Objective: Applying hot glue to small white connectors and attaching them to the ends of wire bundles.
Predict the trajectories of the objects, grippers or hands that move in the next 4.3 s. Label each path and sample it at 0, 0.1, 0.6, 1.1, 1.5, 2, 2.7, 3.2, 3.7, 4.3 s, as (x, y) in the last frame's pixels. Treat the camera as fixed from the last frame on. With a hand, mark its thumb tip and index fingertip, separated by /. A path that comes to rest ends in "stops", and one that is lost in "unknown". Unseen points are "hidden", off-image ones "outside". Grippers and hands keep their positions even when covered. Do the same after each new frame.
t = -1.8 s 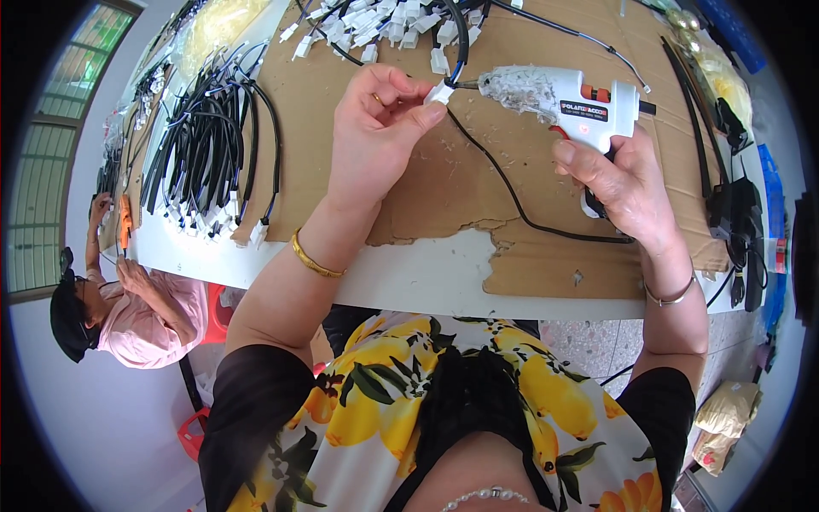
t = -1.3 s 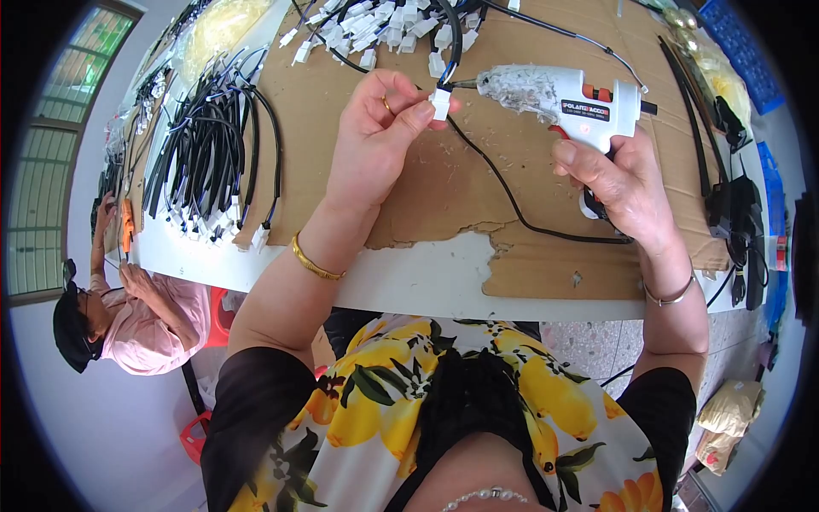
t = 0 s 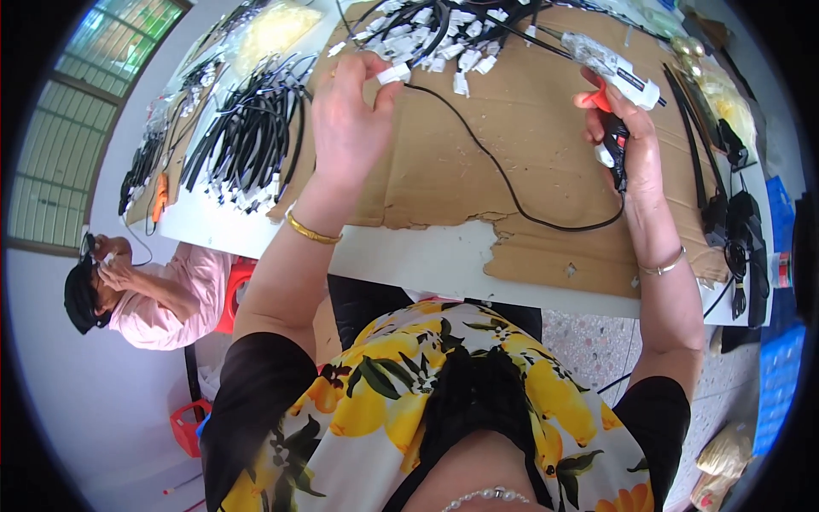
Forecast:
white hot glue gun: (619, 79) (617, 79) (616, 82) (611, 82) (607, 80) (602, 81) (603, 83) (641, 91) (669, 94) (639, 79)
black cable with white connector: (444, 20) (424, 23) (334, 13) (278, 64) (243, 104) (299, 118) (303, 129) hidden hidden hidden
black cable with white connector: (527, 37) (527, 37) (527, 37) (527, 37) (527, 37) (527, 37) (527, 37) (527, 37) (556, 53) (499, 26)
left hand: (392, 83)/(376, 68) (359, 77)/(342, 68) (270, 80)/(248, 86) (109, 23)/(100, 31) (209, 155)/(200, 164) (289, 200)/(271, 202) (283, 211)/(278, 207) (378, 82)/(380, 66) (504, 33)/(511, 33) (506, 29)/(514, 28)
right hand: (612, 91)/(586, 75) (611, 90)/(585, 74) (614, 92)/(589, 74) (615, 91)/(590, 77) (609, 90)/(586, 78) (604, 92)/(581, 82) (607, 91)/(581, 83) (639, 94)/(613, 80) (658, 89)/(645, 82) (633, 88)/(605, 64)

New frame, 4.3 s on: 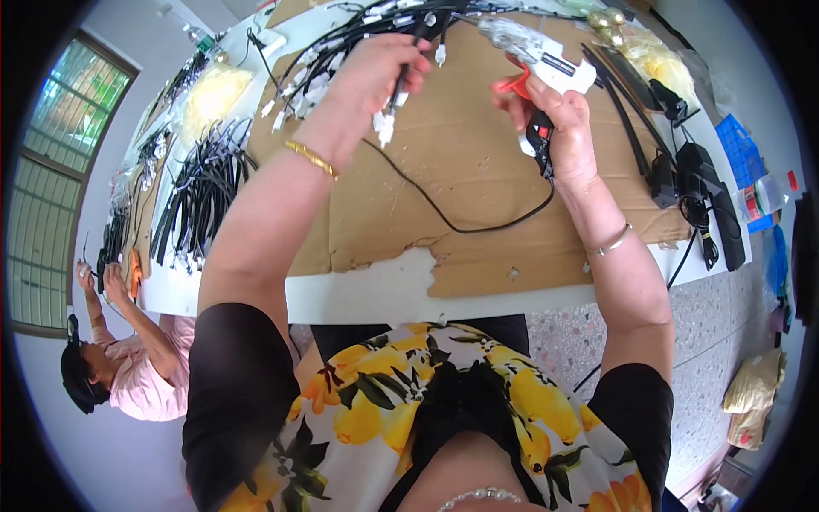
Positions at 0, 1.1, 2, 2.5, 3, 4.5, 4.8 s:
white hot glue gun: (548, 67) (564, 55) (504, 56) (501, 82) (478, 99) (473, 115) (475, 118)
black cable with white connector: (412, 51) (491, 127) (366, 81) (362, 46) (342, 69) (399, 70) (402, 68)
left hand: (418, 52)/(427, 49) (420, 183)/(420, 175) (372, 141)/(378, 124) (380, 146)/(379, 115) (383, 145)/(381, 125) (382, 149)/(395, 130) (385, 150)/(395, 130)
right hand: (542, 77)/(514, 61) (553, 71)/(524, 53) (502, 76)/(470, 69) (513, 103)/(481, 96) (481, 133)/(465, 127) (471, 154)/(460, 143) (472, 159)/(466, 141)

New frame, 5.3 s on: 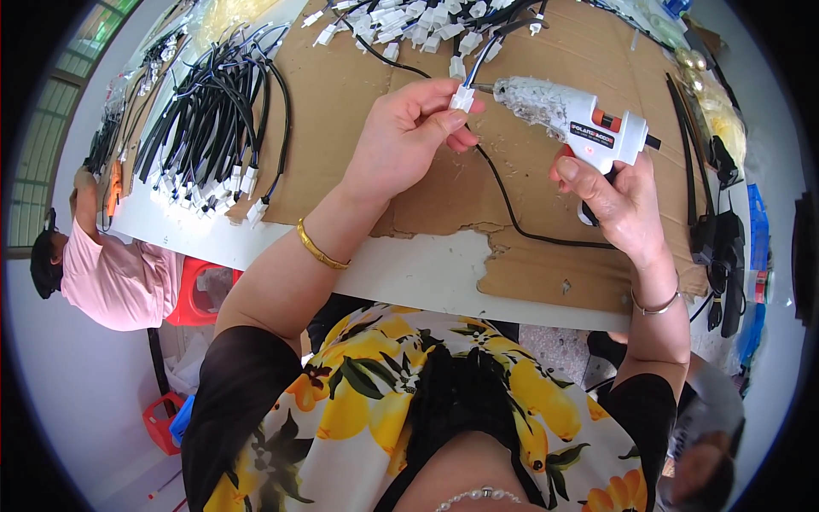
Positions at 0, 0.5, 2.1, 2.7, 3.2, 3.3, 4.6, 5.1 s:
black cable with white connector: (507, 27) (503, 24) (524, 41) (534, 52) (535, 51) (535, 54) (542, 67) (549, 64)
left hand: (456, 111)/(471, 92) (460, 111)/(468, 91) (450, 110)/(442, 92) (449, 109)/(441, 95) (450, 109)/(441, 94) (448, 110)/(440, 97) (437, 100)/(440, 91) (445, 100)/(440, 94)
right hand: (563, 167)/(566, 157) (565, 168)/(567, 161) (560, 171)/(563, 155) (558, 170)/(562, 154) (563, 169)/(562, 154) (562, 170)/(560, 153) (576, 157)/(574, 174) (580, 155)/(575, 177)

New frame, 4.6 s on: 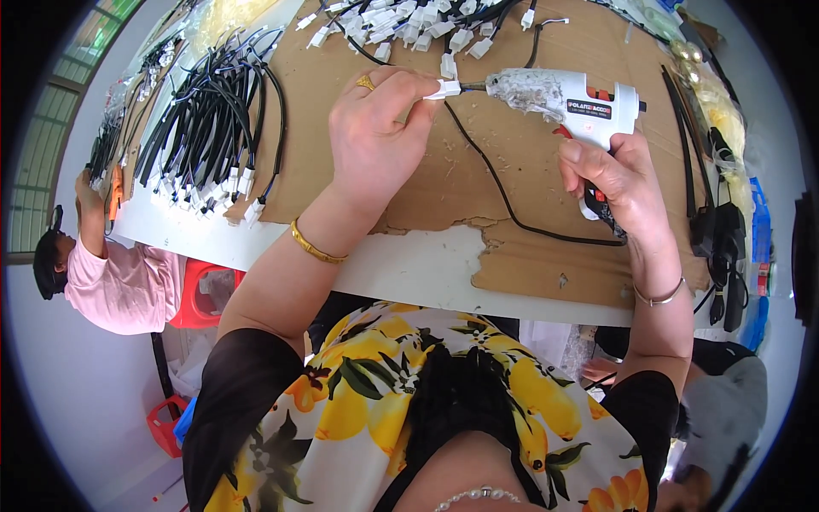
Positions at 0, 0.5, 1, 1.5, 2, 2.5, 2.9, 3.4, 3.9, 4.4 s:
white hot glue gun: (576, 104) (582, 103) (576, 104) (585, 97) (579, 101) (578, 104) (579, 105) (582, 112) (599, 104) (593, 100)
black cable with white connector: (532, 58) (539, 55) (540, 49) (526, 47) (537, 61) (546, 70) (547, 70) (536, 52) (523, 33) (517, 44)
left hand: (429, 95)/(431, 86) (437, 95)/(432, 89) (422, 100)/(417, 84) (430, 87)/(444, 82) (433, 89)/(453, 85) (429, 89)/(453, 85) (433, 87)/(455, 85) (446, 91)/(462, 86) (421, 78)/(448, 81) (435, 108)/(443, 90)
right hand: (570, 145)/(569, 164) (572, 143)/(570, 167) (564, 144)/(555, 155) (576, 136)/(573, 170) (568, 140)/(566, 163) (566, 141)/(566, 159) (566, 146)/(562, 152) (573, 150)/(567, 136) (592, 144)/(575, 131) (584, 141)/(564, 130)

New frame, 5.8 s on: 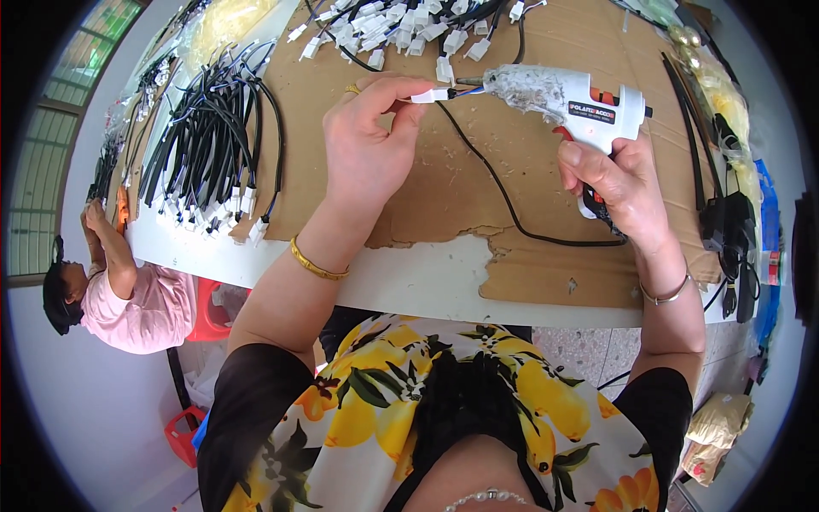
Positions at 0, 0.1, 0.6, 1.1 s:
white hot glue gun: (578, 104) (576, 104) (567, 110) (596, 90)
right hand: (567, 146)/(562, 146) (566, 146)/(560, 147) (560, 153)/(555, 155) (585, 131)/(567, 148)

